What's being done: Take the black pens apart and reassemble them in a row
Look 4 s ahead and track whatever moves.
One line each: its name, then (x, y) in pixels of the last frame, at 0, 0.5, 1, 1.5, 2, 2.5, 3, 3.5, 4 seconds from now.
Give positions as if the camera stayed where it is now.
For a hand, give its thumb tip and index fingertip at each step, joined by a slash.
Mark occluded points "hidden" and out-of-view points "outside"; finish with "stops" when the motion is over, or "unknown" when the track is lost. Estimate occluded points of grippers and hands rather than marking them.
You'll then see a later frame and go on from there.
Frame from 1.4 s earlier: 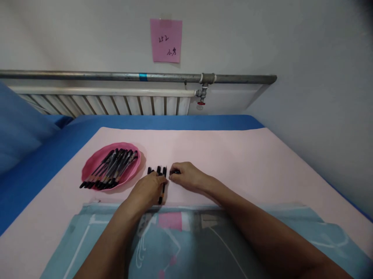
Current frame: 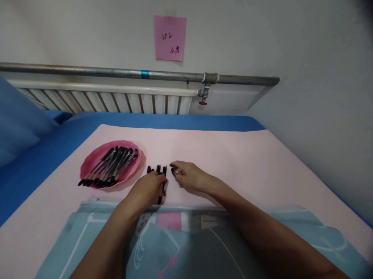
black pen cap: (174, 171) (170, 183) (169, 182) (169, 179) (168, 178) (167, 177) (167, 177) hidden hidden
black pen: hidden hidden hidden hidden hidden hidden (127, 156) (166, 170) (166, 169)
black pen cap: hidden hidden hidden hidden hidden hidden (133, 147) (176, 158) (186, 151)
left hand: (162, 182)/(167, 183) (163, 182)/(166, 184) (163, 182)/(166, 185) (162, 181)/(164, 184) (149, 164)/(152, 162) (120, 160)/(118, 160) (130, 158)/(128, 159) (173, 169)/(175, 168) (172, 169)/(172, 163)
right hand: (178, 177)/(169, 168) (172, 181)/(168, 178) (172, 192)/(168, 182) (174, 184)/(167, 177) (172, 179)/(165, 173) (178, 169)/(173, 163) (176, 167)/(173, 165) (176, 154)/(173, 163) (186, 148)/(180, 153)

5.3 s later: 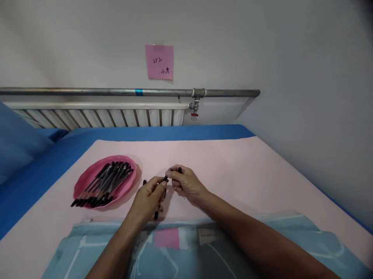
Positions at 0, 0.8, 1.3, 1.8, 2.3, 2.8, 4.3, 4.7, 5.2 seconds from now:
black pen: (163, 184) (162, 183) (163, 183) (161, 185) (162, 186) (163, 188) (170, 189) (171, 195) (172, 203)
black pen cap: (180, 170) (179, 169) (180, 168) (180, 167) (178, 169) (191, 158) (178, 172) (177, 173) (182, 173)
pen ink refill: hidden hidden hidden hidden hidden (173, 170) (175, 186) (174, 189) (175, 195)
left hand: (167, 181)/(169, 184) (168, 182)/(169, 184) (167, 181)/(168, 184) (163, 179)/(169, 183) (165, 180)/(170, 184) (169, 182)/(170, 188) (174, 197)/(178, 200) (176, 202)/(178, 206) (170, 193)/(173, 193)
right hand: (167, 172)/(171, 172) (166, 172)/(169, 172) (167, 172)/(169, 172) (167, 169)/(169, 170) (166, 172)/(171, 172) (181, 156)/(183, 157) (171, 177)/(174, 179) (171, 178)/(173, 180) (178, 178)/(179, 180)

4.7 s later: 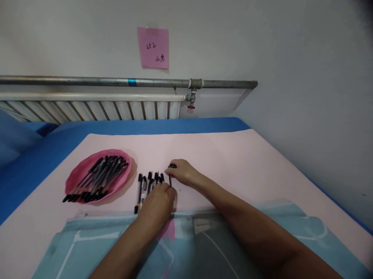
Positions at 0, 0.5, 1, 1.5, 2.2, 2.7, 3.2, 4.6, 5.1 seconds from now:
black pen: (166, 187) (167, 195) (165, 193) stops
black pen cap: (173, 166) (178, 166) (171, 187) (170, 188) (171, 186) (167, 189) (170, 183) (167, 182) hidden
pen ink refill: (170, 181) (171, 188) (166, 190) stops
black pen: hidden hidden hidden hidden hidden hidden hidden (112, 164) (157, 175)
black pen cap: hidden hidden hidden hidden hidden hidden hidden (117, 156) (163, 162)
left hand: (172, 194)/(174, 198) (165, 186)/(169, 186) (150, 177)/(151, 176) (151, 177)/(151, 176) (151, 179)/(151, 180) (151, 180)/(150, 181) (151, 181)/(151, 182) (115, 165)/(112, 166) (160, 172)/(163, 176)
right hand: (167, 171)/(169, 173) (174, 171)/(175, 173) (170, 196)/(168, 197) (168, 201)/(164, 200) (167, 196)/(171, 195) (173, 186)/(170, 184) (171, 183)/(169, 182) (171, 172)/(171, 174) (166, 158)/(162, 163)

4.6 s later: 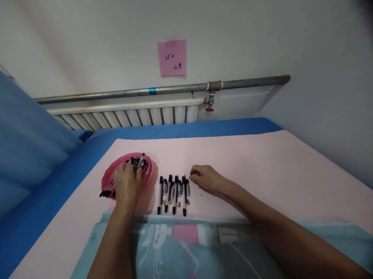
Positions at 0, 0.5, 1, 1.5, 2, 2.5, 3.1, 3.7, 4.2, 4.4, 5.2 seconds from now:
black pen: (138, 167) (179, 178) (179, 179) (181, 180) (180, 180) (181, 180) (182, 182) (177, 196) (182, 201) (184, 201) (194, 194)
black pen cap: (142, 159) (185, 166) (195, 159) (197, 169) (198, 180) (197, 181) hidden hidden (198, 187) (198, 186) (198, 173)
pen ink refill: hidden hidden hidden hidden hidden hidden (188, 170) (181, 197) (187, 202) (190, 203) (197, 196)
left hand: (140, 167)/(138, 168) (183, 176)/(185, 180) (185, 176)/(184, 182) (185, 177)/(184, 183) (186, 177)/(184, 183) (186, 178)/(185, 184) (188, 179)/(185, 185) (184, 178)/(185, 183) (188, 183)/(183, 170) (189, 183)/(184, 170) (178, 178)/(175, 171)
right hand: (192, 176)/(192, 178) (188, 162)/(184, 167) (191, 162)/(194, 161) (184, 168)/(188, 169) (184, 168)/(186, 169) (185, 167)/(185, 168) (191, 164)/(193, 164) (183, 174)/(186, 175) (181, 178)/(184, 180) (183, 178)/(185, 179) (191, 178)/(192, 181)

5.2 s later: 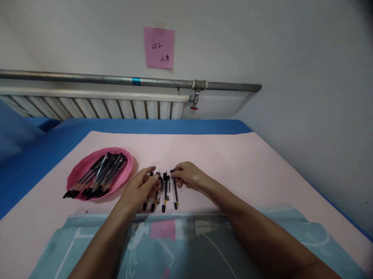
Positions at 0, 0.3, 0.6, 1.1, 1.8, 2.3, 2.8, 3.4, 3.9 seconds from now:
black pen cap: (179, 169) (181, 168) (182, 168) (185, 167) (186, 160) (184, 190) (184, 194) (186, 180) (177, 187)
left hand: (158, 174)/(156, 167) (159, 175)/(156, 168) (159, 176)/(157, 169) (159, 177)/(157, 169) (158, 178)/(157, 171) (157, 178)/(156, 171) (156, 179)/(156, 172) stops
right hand: (172, 174)/(173, 177) (174, 178)/(174, 175) (179, 191)/(176, 191) (185, 172)/(183, 174) (182, 165)/(179, 165) (182, 190)/(179, 191) (182, 198)/(179, 201) (182, 186)/(178, 179) (184, 192)/(174, 183)

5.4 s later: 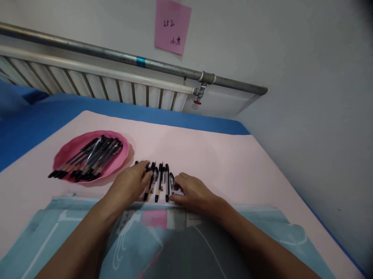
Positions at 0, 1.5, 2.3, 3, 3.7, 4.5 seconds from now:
black pen: hidden hidden hidden (97, 143) (99, 142) (155, 164)
left hand: (151, 171)/(151, 164) (151, 171)/(150, 163) (100, 145)/(101, 143) (99, 147)/(94, 144) (103, 140)/(98, 138) (159, 163)/(157, 167)
right hand: (173, 196)/(177, 190) (180, 187)/(175, 184) (177, 186)/(178, 187) (180, 178)/(179, 181) (182, 197)/(181, 195) (181, 186)/(182, 188)

